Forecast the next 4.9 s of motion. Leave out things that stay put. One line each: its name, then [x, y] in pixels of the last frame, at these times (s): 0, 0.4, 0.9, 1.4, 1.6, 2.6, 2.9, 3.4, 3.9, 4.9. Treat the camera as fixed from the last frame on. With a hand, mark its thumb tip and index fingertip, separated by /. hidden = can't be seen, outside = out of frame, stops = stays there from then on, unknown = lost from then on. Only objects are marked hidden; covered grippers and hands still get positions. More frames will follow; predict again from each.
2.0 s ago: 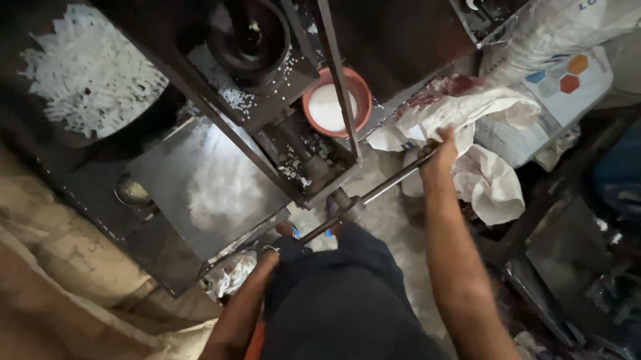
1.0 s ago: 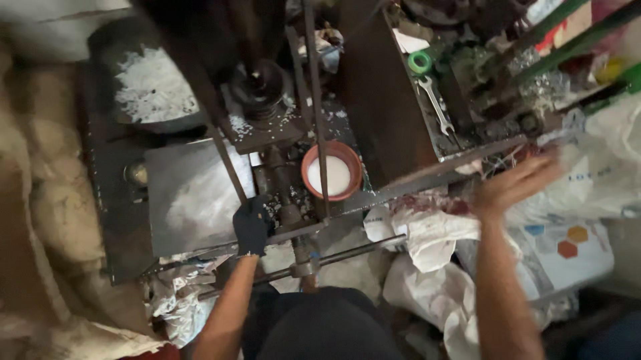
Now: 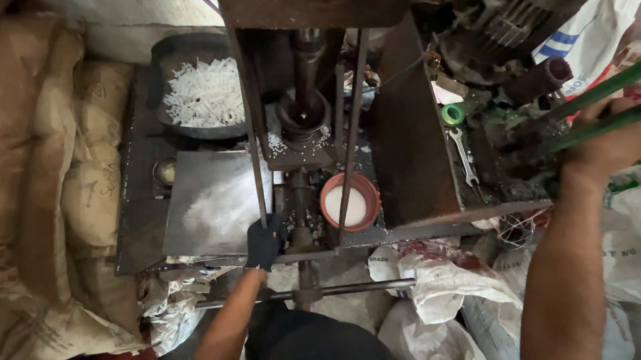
steel T-bar screw handle: [307, 294] [307, 294] [307, 294] [307, 294] [307, 294] [308, 296] [310, 293] [311, 291] [309, 287] [318, 283]
green machine lever: [586, 132] [583, 139] [583, 142] [584, 147] [593, 130] [558, 120] hidden hidden hidden hidden
left hand: [278, 214]/[282, 227] [278, 214]/[281, 225] [279, 214]/[285, 221] [278, 213]/[283, 220] [279, 214]/[282, 223] [236, 307]/[229, 304] [233, 306]/[228, 304] [244, 292]/[238, 288] [261, 275]/[271, 275] [281, 178]/[278, 165]
right hand: [604, 105]/[597, 125] [619, 102]/[616, 101] [615, 104]/[606, 100] [602, 107]/[592, 118] [590, 98]/[588, 112] unknown

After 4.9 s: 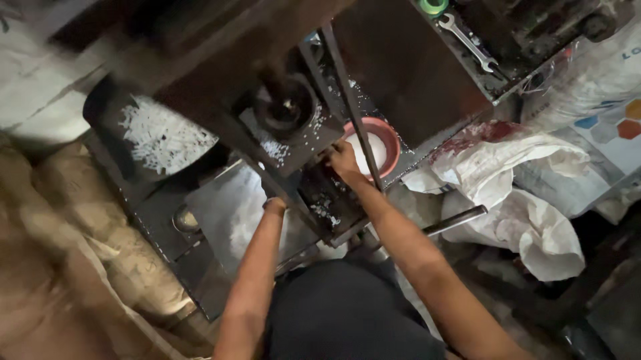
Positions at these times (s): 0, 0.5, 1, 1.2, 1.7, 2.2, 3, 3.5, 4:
steel mold block with guide pins: hidden hidden [239, 233] [241, 235] [241, 235] [241, 235] [240, 241] [240, 244] [268, 237]
flat steel mold plate: hidden hidden [247, 240] [246, 249] [264, 249] [263, 239] hidden hidden hidden
left hand: [292, 178]/[282, 168] [281, 175]/[262, 161] [246, 250]/[220, 246] [230, 268]/[221, 265] [255, 290]/[245, 276] [271, 248]/[264, 237] [288, 174]/[285, 172] [260, 260]/[220, 230] [247, 230]/[257, 224]
right hand: [326, 145]/[322, 145] [323, 154]/[322, 157] [300, 242]/[291, 236] [255, 267]/[256, 231] [264, 265]/[266, 222] [257, 285]/[238, 288] [335, 208]/[340, 208] [328, 212]/[333, 210] [334, 211]/[338, 209]

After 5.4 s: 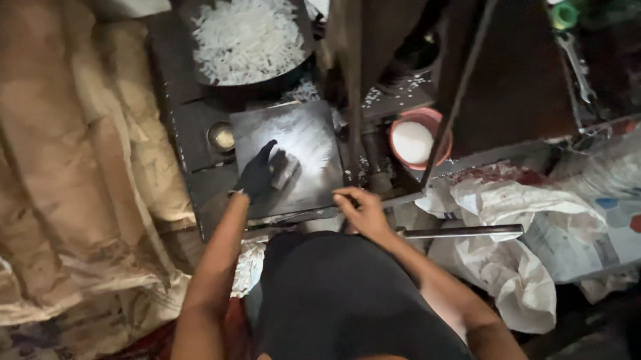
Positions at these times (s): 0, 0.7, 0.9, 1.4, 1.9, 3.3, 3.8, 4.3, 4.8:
steel mold block with guide pins: [283, 169] [285, 166] [286, 165] [276, 168] [274, 173] [282, 170] [282, 170] [289, 167] [333, 121]
flat steel mold plate: hidden hidden hidden hidden hidden [334, 148] [307, 174] [301, 178] [341, 127]
white molded plastic piece: hidden hidden [298, 177] [311, 180] hidden hidden hidden hidden hidden
left hand: [279, 162]/[276, 144] [271, 146]/[272, 147] [263, 147]/[269, 148] [275, 198]/[252, 170] [282, 189]/[253, 171] [334, 157]/[325, 147] [268, 192]/[260, 183] [292, 182]/[269, 159] [329, 142]/[318, 117]
right hand: [339, 197]/[338, 191] [301, 177]/[301, 182] [307, 183]/[306, 188] [316, 165]/[312, 173] [288, 165]/[267, 150] [379, 182]/[380, 179] [295, 177]/[311, 153] [308, 176]/[308, 170] [386, 165]/[388, 164]

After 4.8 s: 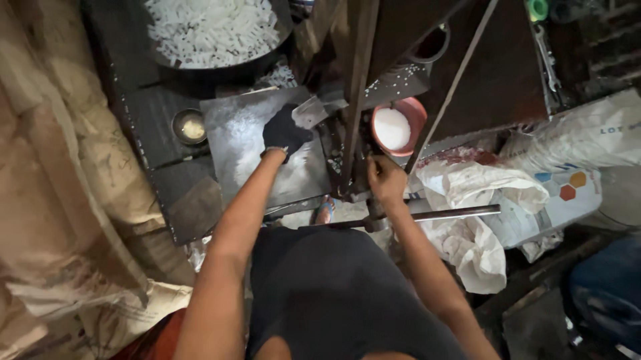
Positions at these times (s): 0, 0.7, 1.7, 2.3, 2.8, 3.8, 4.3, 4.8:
steel T-bar screw handle: [377, 222] [377, 222] [374, 231] [374, 223] [377, 228] [387, 232] stops
left hand: [311, 136]/[297, 109] [337, 112]/[326, 96] [297, 197]/[297, 191] [306, 239]/[302, 234] [311, 225]/[303, 221] [343, 164]/[346, 175] [347, 167]/[351, 170] [353, 167]/[356, 174]
right hand: [371, 157]/[373, 156] [371, 162]/[373, 164] [386, 218]/[386, 206] [487, 189]/[469, 185] [484, 177]/[461, 189] outside outside outside

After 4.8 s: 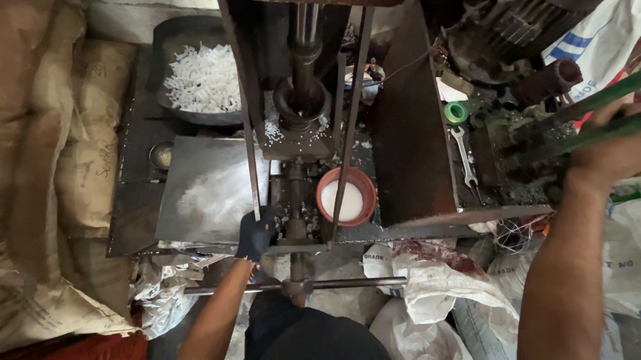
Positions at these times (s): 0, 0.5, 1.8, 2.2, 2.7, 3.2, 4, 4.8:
steel T-bar screw handle: [296, 287] [296, 287] [300, 282] [300, 282] [309, 285] [304, 280] [298, 278] [307, 285]
green machine lever: [586, 138] [583, 142] [575, 129] [575, 129] hidden hidden hidden hidden
left hand: [274, 208]/[279, 216] [272, 210]/[274, 216] [237, 283]/[233, 271] [228, 297]/[215, 288] [221, 294]/[213, 288] [236, 280]/[235, 275] [216, 212]/[220, 212] [280, 165]/[275, 149]
right hand: [615, 110]/[605, 128] [621, 116]/[610, 123] [617, 173]/[602, 184] [493, 243]/[505, 234] [419, 260]/[407, 265] [332, 295]/[324, 302] [231, 227]/[232, 233] [315, 161]/[314, 162]

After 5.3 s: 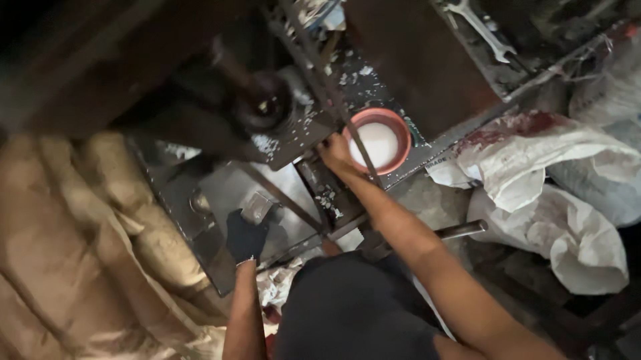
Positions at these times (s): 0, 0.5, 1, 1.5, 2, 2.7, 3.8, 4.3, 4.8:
steel mold block with guide pins: [257, 207] [231, 225] [222, 240] [221, 228] [225, 235] [225, 235] [242, 223] [229, 241] [204, 246]
flat steel mold plate: hidden [255, 227] [254, 234] [254, 225] [257, 240] [265, 239] hidden hidden hidden
left hand: [269, 216]/[240, 208] [253, 227]/[228, 220] [249, 237]/[226, 232] [240, 268]/[243, 263] [247, 265]/[237, 256] [270, 261]/[257, 243] [260, 221]/[249, 194] [242, 234]/[235, 218] [234, 261]/[207, 214]
right hand: [320, 144]/[320, 139] [328, 156]/[334, 139] [332, 182]/[332, 177] [246, 239]/[257, 202] [248, 260]/[267, 217] [258, 263]/[266, 222] [327, 207]/[330, 202] [313, 232]/[316, 215] [316, 223]/[321, 216]

